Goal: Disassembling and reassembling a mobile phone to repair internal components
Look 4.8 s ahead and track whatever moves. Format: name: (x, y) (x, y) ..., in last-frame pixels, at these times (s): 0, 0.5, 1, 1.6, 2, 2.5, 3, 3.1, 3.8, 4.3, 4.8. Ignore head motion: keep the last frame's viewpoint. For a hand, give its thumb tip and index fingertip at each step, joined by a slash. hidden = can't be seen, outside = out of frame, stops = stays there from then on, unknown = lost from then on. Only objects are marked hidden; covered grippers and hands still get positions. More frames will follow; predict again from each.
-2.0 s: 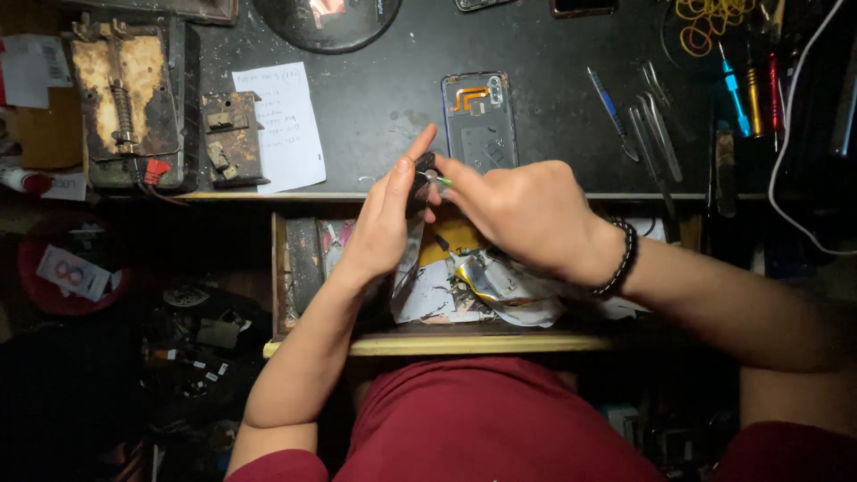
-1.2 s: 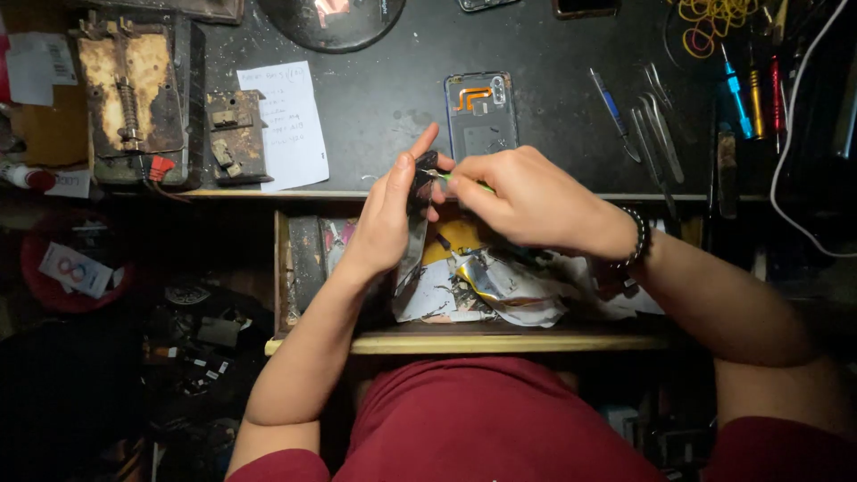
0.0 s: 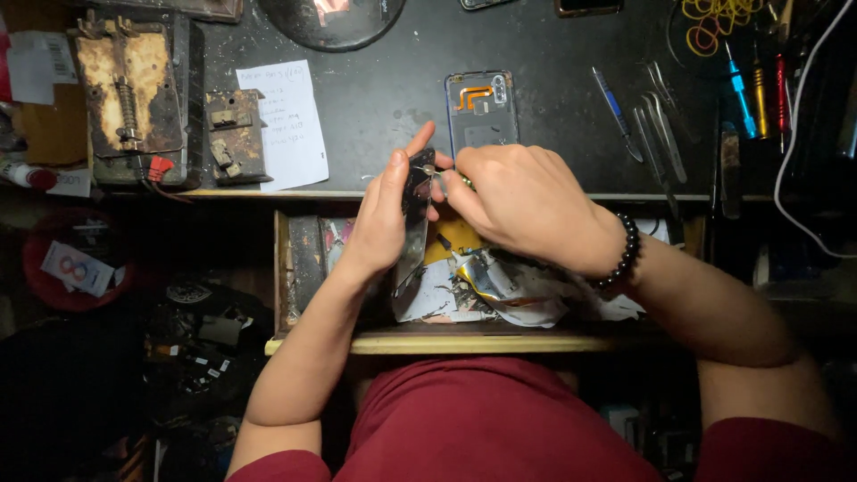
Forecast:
green precision screwdriver: (470, 183) (464, 181) (459, 171) (512, 162) (558, 157) (560, 158) (476, 175) (468, 179) (478, 184) (464, 187) (464, 183)
left hand: (398, 153)/(430, 130) (394, 155)/(429, 134) (391, 150)/(428, 130) (374, 142)/(422, 124) (369, 138)/(429, 126) (370, 138)/(438, 136) (375, 134)/(453, 149) (372, 134)/(454, 151) (399, 166)/(439, 144) (400, 171)/(437, 143) (415, 175)/(445, 146)
right hand: (447, 172)/(480, 189) (450, 185)/(464, 171) (447, 174)/(473, 170) (512, 170)/(504, 158) (500, 177)/(508, 171) (503, 167)/(503, 165) (484, 194)/(465, 163) (477, 189)/(460, 165) (484, 180)/(477, 212) (469, 192)/(453, 168) (503, 194)/(470, 168)

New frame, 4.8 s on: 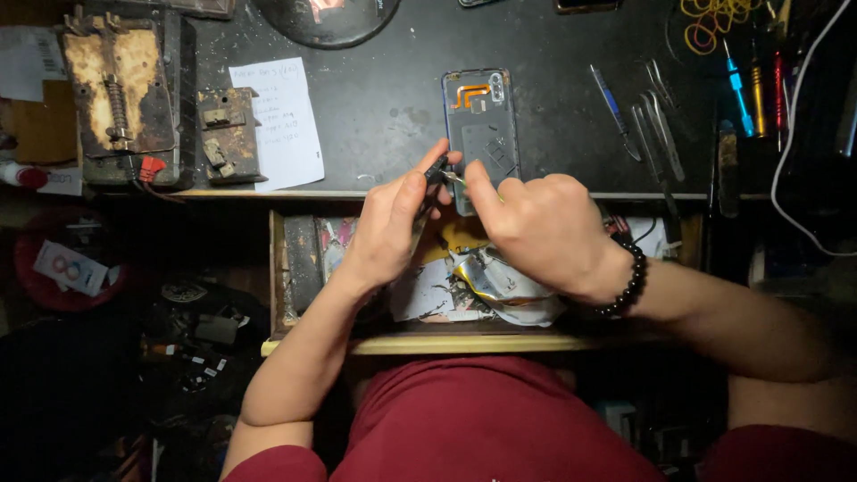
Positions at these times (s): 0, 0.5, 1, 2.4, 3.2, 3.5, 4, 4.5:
green precision screwdriver: (463, 183) (485, 187) (501, 198) (493, 193) (459, 171) (484, 179) (453, 167) (452, 168)
left hand: (415, 176)/(444, 146) (413, 175)/(445, 141) (411, 173)/(445, 137) (413, 162)/(452, 145) (404, 157)/(443, 148) (398, 155)/(441, 143) stops
right hand: (503, 196)/(470, 169) (477, 175)/(457, 207) (473, 172)/(482, 209) (473, 171)/(475, 219) (485, 184)/(473, 169) (470, 170)/(477, 205) (490, 178)/(460, 160) (488, 179)/(462, 162)

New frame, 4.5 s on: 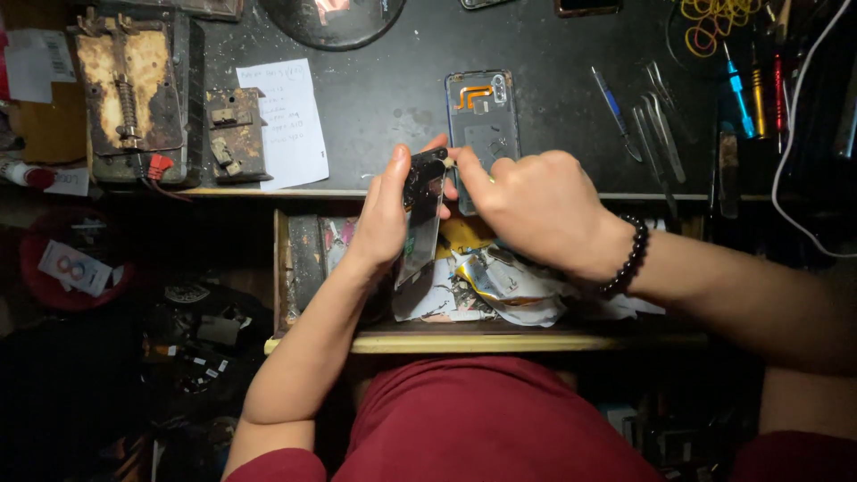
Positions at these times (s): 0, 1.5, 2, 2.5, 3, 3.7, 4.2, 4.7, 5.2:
green precision screwdriver: (455, 165) (473, 167) (466, 160) (486, 162) (516, 156) (553, 149) (490, 158) (482, 163) (484, 172)
black motherboard cover with graphite flap: (426, 179) (420, 176) (418, 176) (415, 174) (405, 171) (404, 168) (408, 169) (413, 171) hidden
left hand: (400, 150)/(444, 143) (392, 144)/(438, 139) (388, 143)/(437, 137) (382, 137)/(436, 135) (364, 127)/(450, 133) (364, 123)/(447, 134) (369, 127)/(449, 145) (373, 135)/(450, 146) (413, 175)/(446, 139)
right hand: (491, 176)/(465, 159) (463, 173)/(481, 158) (460, 163)/(488, 164) (473, 167)/(495, 159) (504, 161)/(513, 158) (499, 168)/(498, 163) (496, 177)/(482, 146) (489, 174)/(479, 150) (480, 166)/(467, 188)

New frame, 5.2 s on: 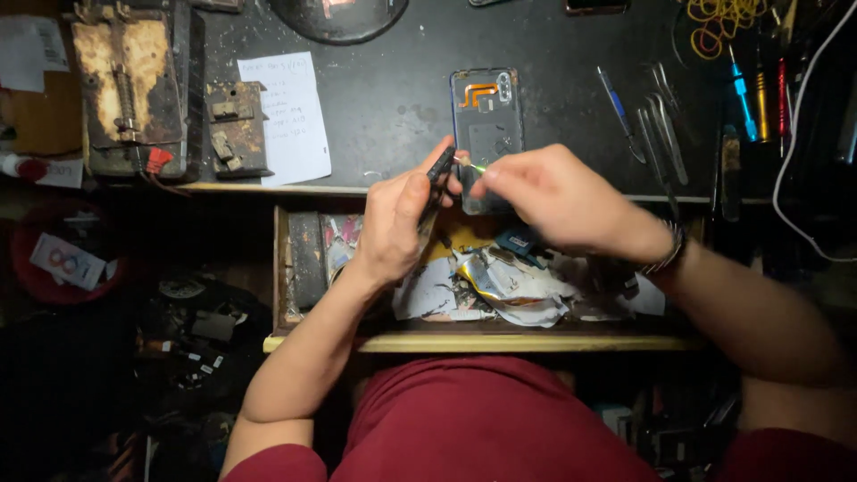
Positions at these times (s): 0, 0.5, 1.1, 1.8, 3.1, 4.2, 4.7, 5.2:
green precision screwdriver: (490, 175) (499, 183) (498, 184) (500, 176) (486, 170) (502, 182) (514, 194) (493, 180)
right hand: (486, 170)/(473, 191) (492, 174)/(485, 213) (489, 179)/(481, 217) (496, 173)/(489, 209) (509, 175)/(478, 149) (498, 170)/(477, 204) (495, 174)/(490, 212) (487, 188)/(485, 169)

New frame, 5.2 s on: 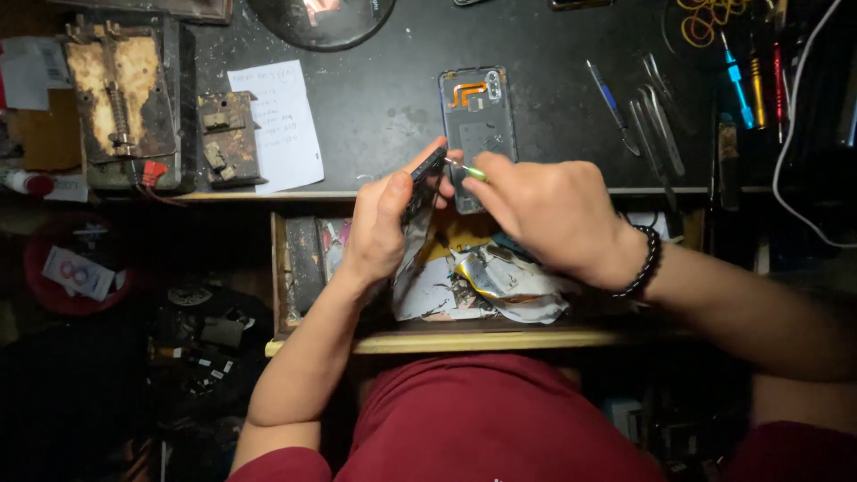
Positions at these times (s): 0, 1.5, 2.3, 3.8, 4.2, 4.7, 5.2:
green precision screwdriver: (485, 178) (460, 166) (494, 174) (501, 150) (519, 149) (540, 148) (497, 149)
black motherboard cover with graphite flap: hidden (426, 177) (425, 177) (404, 167) stops
left hand: (403, 176)/(443, 144) (403, 168)/(439, 145) (396, 155)/(441, 143) (367, 133)/(435, 139) (355, 128)/(433, 134) stops
right hand: (478, 186)/(477, 168) (470, 166)/(493, 188) (474, 165)/(506, 179) (503, 157)/(514, 152) (485, 168)/(498, 164) (489, 170)/(499, 164) (500, 157)/(507, 151)

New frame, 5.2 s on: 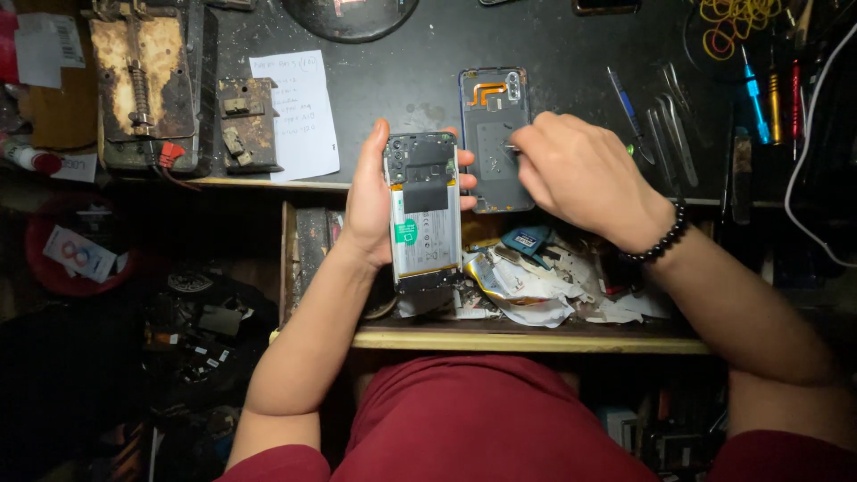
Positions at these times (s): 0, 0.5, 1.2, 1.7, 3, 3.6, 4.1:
green precision screwdriver: (522, 150) (742, 65) (713, 96) (702, 93) (694, 105) stops
black motherboard cover with graphite flap: (420, 166) (429, 163) (432, 165) (430, 168) (435, 174) (428, 168) (438, 153)
left hand: (385, 124)/(458, 134) (382, 119)/(463, 128) (388, 120)/(481, 152) (386, 122)/(471, 148) (393, 128)/(476, 160) (391, 134)/(465, 149) (388, 134)/(468, 156)
right hand: (520, 159)/(526, 154) (737, 67)/(753, 53) (709, 96)/(713, 87) (706, 87)/(716, 77) (437, 230)/(466, 154) (446, 181)/(449, 177) (469, 156)/(466, 158)

